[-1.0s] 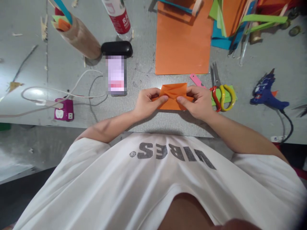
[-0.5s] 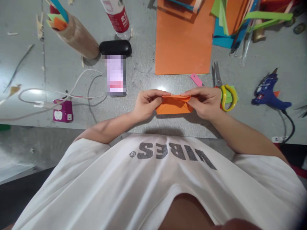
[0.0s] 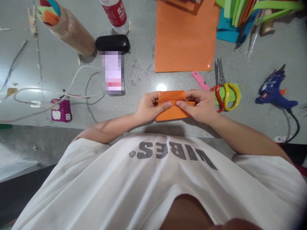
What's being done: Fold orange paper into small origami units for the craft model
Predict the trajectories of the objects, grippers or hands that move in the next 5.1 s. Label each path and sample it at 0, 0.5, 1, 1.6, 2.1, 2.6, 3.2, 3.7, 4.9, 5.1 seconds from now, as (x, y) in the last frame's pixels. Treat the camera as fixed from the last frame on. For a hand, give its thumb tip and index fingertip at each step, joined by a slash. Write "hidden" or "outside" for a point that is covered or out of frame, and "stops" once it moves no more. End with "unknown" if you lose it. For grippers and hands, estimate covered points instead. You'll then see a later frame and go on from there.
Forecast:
left hand: (174, 103)/(172, 101) (173, 104)/(173, 102) (175, 104)/(168, 105) (168, 98)/(163, 102) (162, 105)/(164, 109) (173, 106)/(169, 102) (170, 105)/(169, 106) (166, 103)/(168, 105) (168, 104)/(170, 104) (170, 106)/(170, 107)
right hand: (173, 104)/(175, 101) (169, 106)/(171, 104) (173, 107)/(170, 106) (180, 102)/(180, 105) (188, 99)/(183, 105) (183, 102)/(173, 105) (174, 104)/(174, 105) (180, 102)/(179, 105) (177, 104)/(175, 104) (176, 106)/(171, 108)

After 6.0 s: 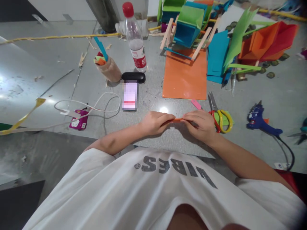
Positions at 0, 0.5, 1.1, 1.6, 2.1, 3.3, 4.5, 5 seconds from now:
left hand: (172, 122)/(174, 119) (171, 123)/(174, 121) (175, 130)/(179, 123) (176, 133)/(179, 120) (175, 131)/(176, 123) (174, 125)/(176, 119) (174, 125)/(180, 120) (173, 125)/(177, 122)
right hand: (180, 120)/(181, 120) (177, 122)/(178, 119) (179, 125)/(189, 113) (180, 124)/(184, 117) (182, 122)/(179, 118) (180, 118)/(178, 117) (181, 119)/(182, 118) (181, 120)/(178, 120)

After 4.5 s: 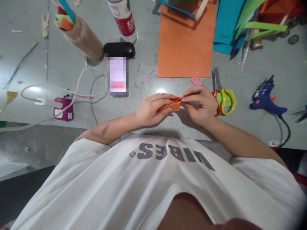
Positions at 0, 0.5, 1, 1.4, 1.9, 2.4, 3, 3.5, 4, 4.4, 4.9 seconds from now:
left hand: (171, 110)/(179, 103) (170, 110)/(175, 106) (171, 110)/(177, 106) (171, 111)/(177, 107) (171, 110)/(174, 108) (169, 107)/(173, 104) (169, 105)/(170, 102) (168, 108)/(170, 101) (168, 109)/(174, 105) (168, 107)/(172, 105) (169, 106)/(171, 101)
right hand: (179, 102)/(180, 101) (179, 103)/(176, 104) (178, 104)/(178, 102) (178, 105)/(178, 105) (179, 105)/(180, 105) (183, 100)/(181, 101) (186, 99)/(183, 100) (184, 102)/(186, 98) (180, 108)/(179, 104) (179, 105)/(177, 104) (180, 102)/(178, 104)

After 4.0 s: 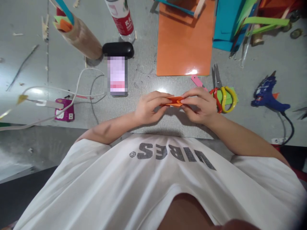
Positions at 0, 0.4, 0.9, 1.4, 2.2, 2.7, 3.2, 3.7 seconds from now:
folded orange paper: (175, 102) (174, 101) (173, 103) (172, 101) (171, 104) (165, 102) stops
left hand: (168, 107)/(174, 104) (168, 106)/(172, 104) (169, 104)/(170, 100) (169, 104)/(169, 99) (166, 98)/(164, 92) (109, 67)/(113, 66) (112, 69)/(115, 70) (148, 85)/(145, 79)
right hand: (180, 106)/(178, 103) (179, 103)/(177, 103) (179, 101)/(178, 103) (178, 104)/(178, 101) (171, 107)/(172, 104) (173, 104)/(171, 102) stops

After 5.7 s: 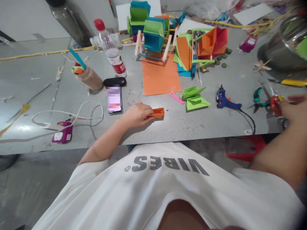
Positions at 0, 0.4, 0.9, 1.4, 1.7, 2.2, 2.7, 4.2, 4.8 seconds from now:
folded orange paper: (156, 113) (159, 112) (157, 110) (159, 102) (158, 103) (158, 106) (156, 110) (154, 108) (163, 115)
left hand: (154, 117)/(150, 117) (155, 117)/(156, 113) (155, 116)/(156, 113) (147, 105)/(145, 102) (149, 101)/(145, 103) (151, 103)/(147, 106) (154, 109)/(149, 107) (145, 109)/(144, 107) (155, 109)/(158, 103)

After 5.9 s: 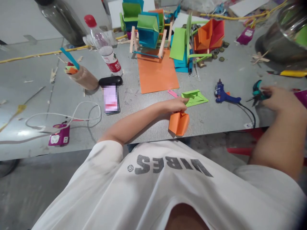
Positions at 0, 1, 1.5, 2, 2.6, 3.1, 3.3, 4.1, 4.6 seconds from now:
folded orange paper: (179, 123) (182, 122) (185, 105) (162, 96) (169, 94) (164, 99) (165, 99) (163, 104) (160, 111)
teal-handled pliers: (258, 95) (194, 93) (194, 90) stops
left hand: (182, 114)/(192, 102) (185, 112)/(195, 102) (176, 100)/(182, 93) (152, 98)/(148, 94) (112, 94)/(111, 89) (113, 97)/(109, 89) (113, 97)/(106, 91) (153, 103)/(154, 103) (153, 109)/(157, 109)
right hand: (263, 96)/(257, 92) (193, 100)/(191, 97) (193, 100)/(193, 97) (165, 103)/(164, 99) (171, 98)/(168, 98) (169, 102)/(166, 103) (169, 103)/(165, 103) (164, 111)/(157, 104) (165, 112)/(157, 113)

